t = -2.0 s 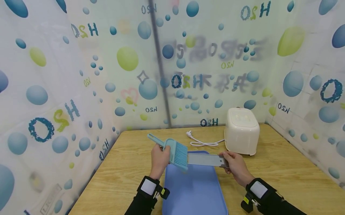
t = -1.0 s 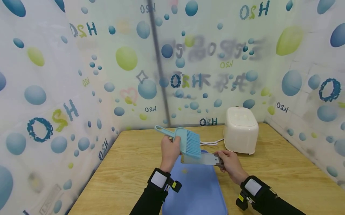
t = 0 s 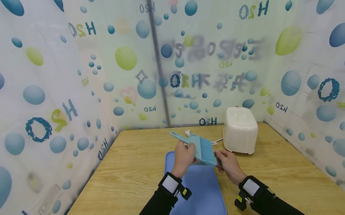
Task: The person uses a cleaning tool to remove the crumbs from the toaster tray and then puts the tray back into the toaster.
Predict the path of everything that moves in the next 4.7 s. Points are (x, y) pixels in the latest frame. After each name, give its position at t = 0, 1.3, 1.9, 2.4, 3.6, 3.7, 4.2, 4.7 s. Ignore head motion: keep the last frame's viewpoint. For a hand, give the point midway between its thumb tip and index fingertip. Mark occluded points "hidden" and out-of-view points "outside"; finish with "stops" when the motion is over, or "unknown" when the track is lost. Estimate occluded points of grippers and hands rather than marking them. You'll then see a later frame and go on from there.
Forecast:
light blue hand brush: (198, 148) (197, 151) (194, 151) (191, 151) (184, 151) (183, 151) (180, 152) (176, 152)
metal toaster crumb tray: (201, 163) (215, 162) (212, 161) (209, 160) (204, 160) stops
left hand: (197, 143) (197, 149) (195, 148) (190, 148) (183, 147) (182, 147) (179, 147) (175, 146)

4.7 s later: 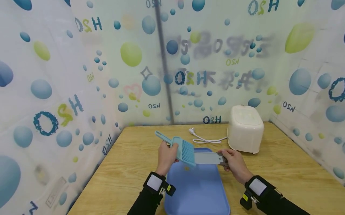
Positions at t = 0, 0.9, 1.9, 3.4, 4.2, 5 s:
light blue hand brush: (181, 149) (176, 149) (174, 148) (184, 148) (179, 150) (174, 150)
left hand: (180, 144) (175, 143) (173, 142) (182, 145) (178, 146) (173, 146)

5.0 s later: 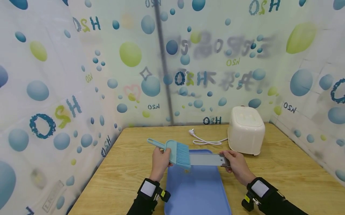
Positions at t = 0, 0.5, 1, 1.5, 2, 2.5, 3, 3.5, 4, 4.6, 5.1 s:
light blue hand brush: (174, 152) (173, 151) (172, 149) (183, 144) (194, 145) (200, 148) (200, 150) (196, 150) (189, 151) (182, 151) (178, 152)
metal toaster crumb tray: (207, 159) (208, 160) (208, 160) (206, 159) (213, 159) (219, 159) (219, 159) (214, 159) (209, 158) stops
left hand: (173, 148) (171, 147) (171, 145) (181, 140) (193, 139) (199, 143) (200, 145) (196, 145) (188, 146) (181, 147) (177, 147)

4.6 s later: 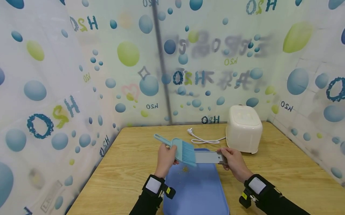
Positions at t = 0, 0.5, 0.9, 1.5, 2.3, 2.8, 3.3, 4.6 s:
light blue hand brush: (180, 150) (176, 151) (174, 152) (171, 151) (179, 141) (192, 141) (199, 144) (195, 148)
left hand: (179, 146) (175, 146) (173, 147) (169, 146) (178, 136) (190, 136) (198, 140) (194, 144)

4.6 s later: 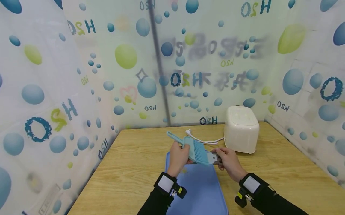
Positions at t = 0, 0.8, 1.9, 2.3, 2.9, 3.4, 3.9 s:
light blue hand brush: (192, 149) (185, 150) (177, 149) (173, 150) (173, 151) stops
left hand: (192, 145) (184, 145) (175, 139) (172, 140) stops

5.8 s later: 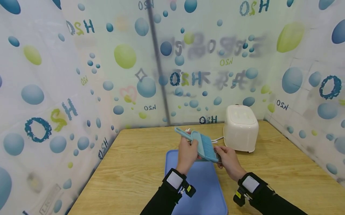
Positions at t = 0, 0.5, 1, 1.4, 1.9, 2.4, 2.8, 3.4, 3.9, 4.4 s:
light blue hand brush: (201, 145) (200, 146) (196, 147) (190, 148) (188, 148) (183, 148) (178, 148) (174, 147) (173, 149) (173, 151)
metal toaster crumb tray: (218, 158) (218, 158) (214, 157) (208, 157) (206, 157) stops
left hand: (198, 135) (198, 136) (195, 137) (189, 138) (187, 138) (181, 139) (177, 140) (172, 140) stops

